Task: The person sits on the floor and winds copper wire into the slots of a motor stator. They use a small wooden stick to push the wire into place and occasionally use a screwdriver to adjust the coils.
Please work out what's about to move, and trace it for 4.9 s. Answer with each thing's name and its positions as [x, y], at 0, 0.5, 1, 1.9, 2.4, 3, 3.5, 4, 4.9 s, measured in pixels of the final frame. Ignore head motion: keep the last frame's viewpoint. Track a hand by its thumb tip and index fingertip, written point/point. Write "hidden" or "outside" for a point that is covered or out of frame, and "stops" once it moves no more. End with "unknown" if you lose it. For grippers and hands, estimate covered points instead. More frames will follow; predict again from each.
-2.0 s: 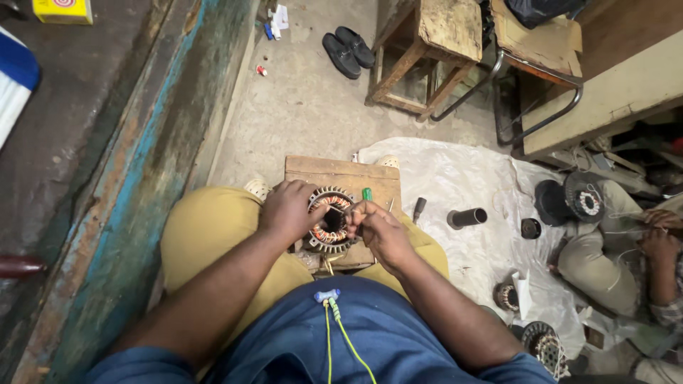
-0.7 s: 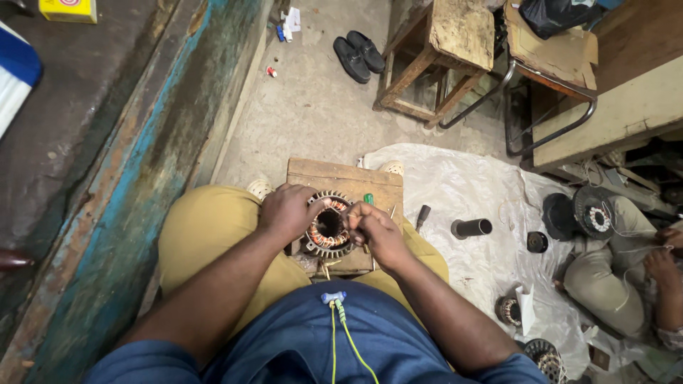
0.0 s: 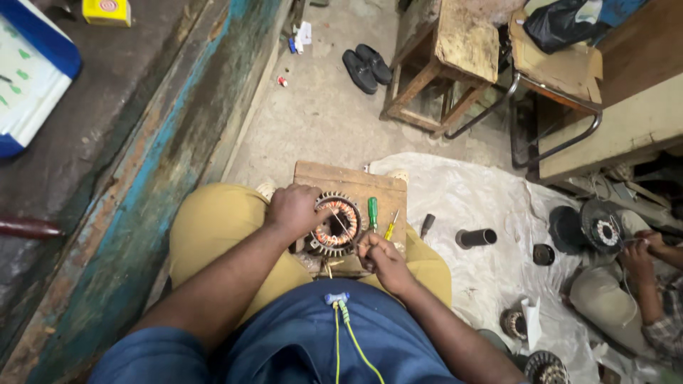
white binding thread: [341, 223] [339, 216] [343, 221] [340, 218] [343, 219] [354, 205] [337, 202] [336, 205] [357, 248]
left hand: [333, 211]/[316, 197] [332, 204]/[315, 201] [329, 214]/[317, 193] [323, 214]/[316, 181] [325, 216]/[332, 182] [332, 212]/[333, 181] [333, 206]/[331, 180] [333, 205]/[331, 175] [319, 237]/[314, 231]
right hand: [369, 248]/[364, 253] [364, 243]/[359, 245] [367, 246]/[360, 248] [354, 242]/[346, 246] [363, 256]/[353, 255] [366, 186]/[360, 189] [359, 193]/[357, 200] [361, 216]/[353, 223] [400, 271]/[394, 264]

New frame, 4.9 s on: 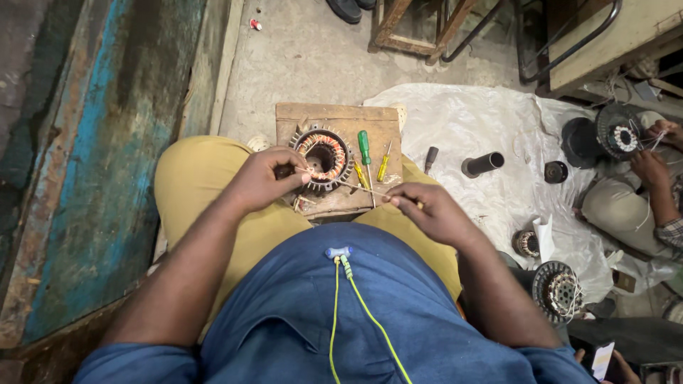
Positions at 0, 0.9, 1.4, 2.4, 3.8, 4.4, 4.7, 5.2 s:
white binding thread: [347, 185] [310, 155] [323, 153] [320, 156] [322, 157] [328, 147] [327, 154] [334, 160]
left hand: [306, 178]/[301, 174] [294, 165]/[295, 149] [321, 193]/[325, 173] [324, 194]/[320, 183] [308, 177]/[304, 170] [312, 161]/[307, 153] [331, 179]/[331, 165] [305, 188]/[306, 183]
right hand: [393, 201]/[388, 196] [393, 190]/[390, 182] [340, 198]/[333, 192] [342, 182]/[345, 176] [387, 158]/[394, 156] [387, 190]/[390, 186] [396, 201]/[390, 195] [379, 221]/[377, 215]

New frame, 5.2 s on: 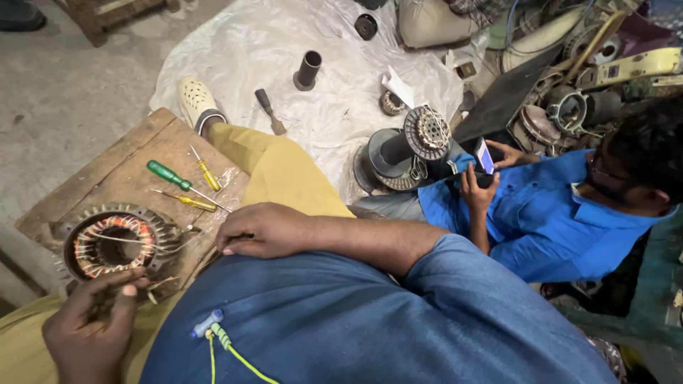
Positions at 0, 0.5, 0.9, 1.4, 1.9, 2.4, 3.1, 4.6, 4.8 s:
left hand: [130, 285]/[128, 278] [112, 299]/[107, 290] [148, 314]/[158, 303] [138, 308]/[146, 300] [140, 306]/[147, 295] [129, 284]/[132, 273] [133, 274]/[136, 264] stops
right hand: [228, 254]/[222, 250] [220, 260]/[213, 255] [222, 252]/[207, 242] [219, 252]/[209, 243] [219, 251]/[206, 244] [224, 283]/[216, 270] [206, 293]/[206, 281] [220, 291]/[227, 274] [212, 285]/[220, 273]

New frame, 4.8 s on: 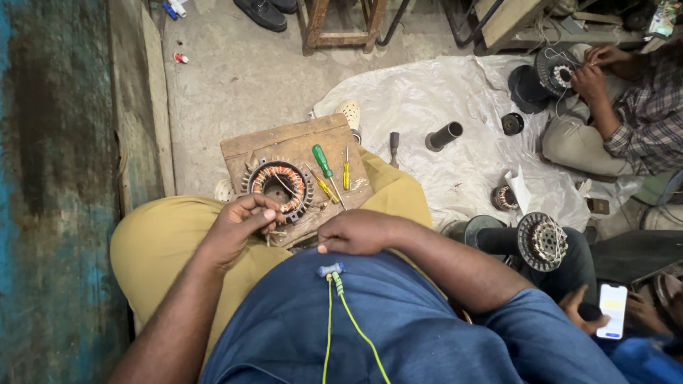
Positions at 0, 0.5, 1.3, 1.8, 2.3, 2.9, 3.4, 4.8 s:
white binding thread: [284, 185] [284, 185] [282, 189] [283, 187] [285, 187] [284, 186] [286, 185] [267, 167]
left hand: [272, 214]/[275, 212] [272, 213]/[276, 210] [263, 198]/[264, 191] [258, 194]/[258, 187] [259, 193]/[258, 186] [258, 193]/[258, 187] [259, 192]/[259, 187] [269, 203]/[265, 186]
right hand: [321, 254]/[327, 248] [325, 248]/[332, 245] [296, 215]/[293, 208] [298, 200]/[296, 197] [295, 192]/[290, 188] [298, 193]/[294, 190] [303, 191]/[298, 186] [280, 194]/[276, 183]

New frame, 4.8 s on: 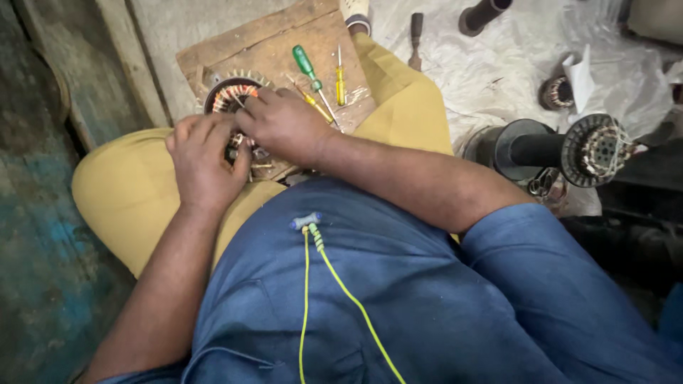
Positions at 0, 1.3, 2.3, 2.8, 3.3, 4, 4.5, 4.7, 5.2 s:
finned motor stator with copper windings: [240, 115] [242, 126] [296, 125] [276, 112] [253, 124] [263, 129] [273, 132] [271, 131] [277, 129]
white binding thread: [237, 100] [252, 130] [302, 117] [285, 106] [245, 113] [258, 120] [265, 121] [268, 122] [275, 123]
left hand: [246, 147]/[236, 126] [244, 124]/[238, 128] [284, 141]/[267, 82] [261, 130]/[231, 75] [246, 139]/[198, 104] [261, 142]/[254, 135] [267, 131]/[265, 128] [266, 131]/[268, 126] [271, 130]/[272, 120]
right hand: [257, 135]/[248, 121] [275, 170]/[253, 144] [333, 156]/[312, 137] [320, 138]/[298, 119] [291, 121]/[268, 119] [292, 151]/[282, 130] [291, 163]/[290, 150] [290, 156]/[279, 143] [292, 136]/[301, 134]

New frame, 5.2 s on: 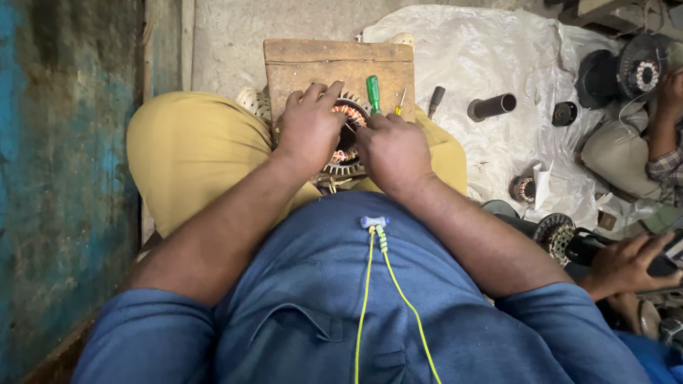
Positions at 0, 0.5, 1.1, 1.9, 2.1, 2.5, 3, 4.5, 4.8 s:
left hand: [334, 132]/[338, 123] [324, 122]/[318, 102] [332, 137]/[328, 86] [336, 140]/[329, 90] [336, 140]/[328, 91] [339, 137]/[325, 95] stops
right hand: [361, 145]/[369, 147] [355, 149]/[359, 147] [347, 153]/[354, 152] [351, 151]/[356, 150] [350, 155]/[355, 154] [343, 158]/[355, 157] [348, 156]/[352, 150] [355, 140]/[362, 138] [355, 141]/[361, 137]

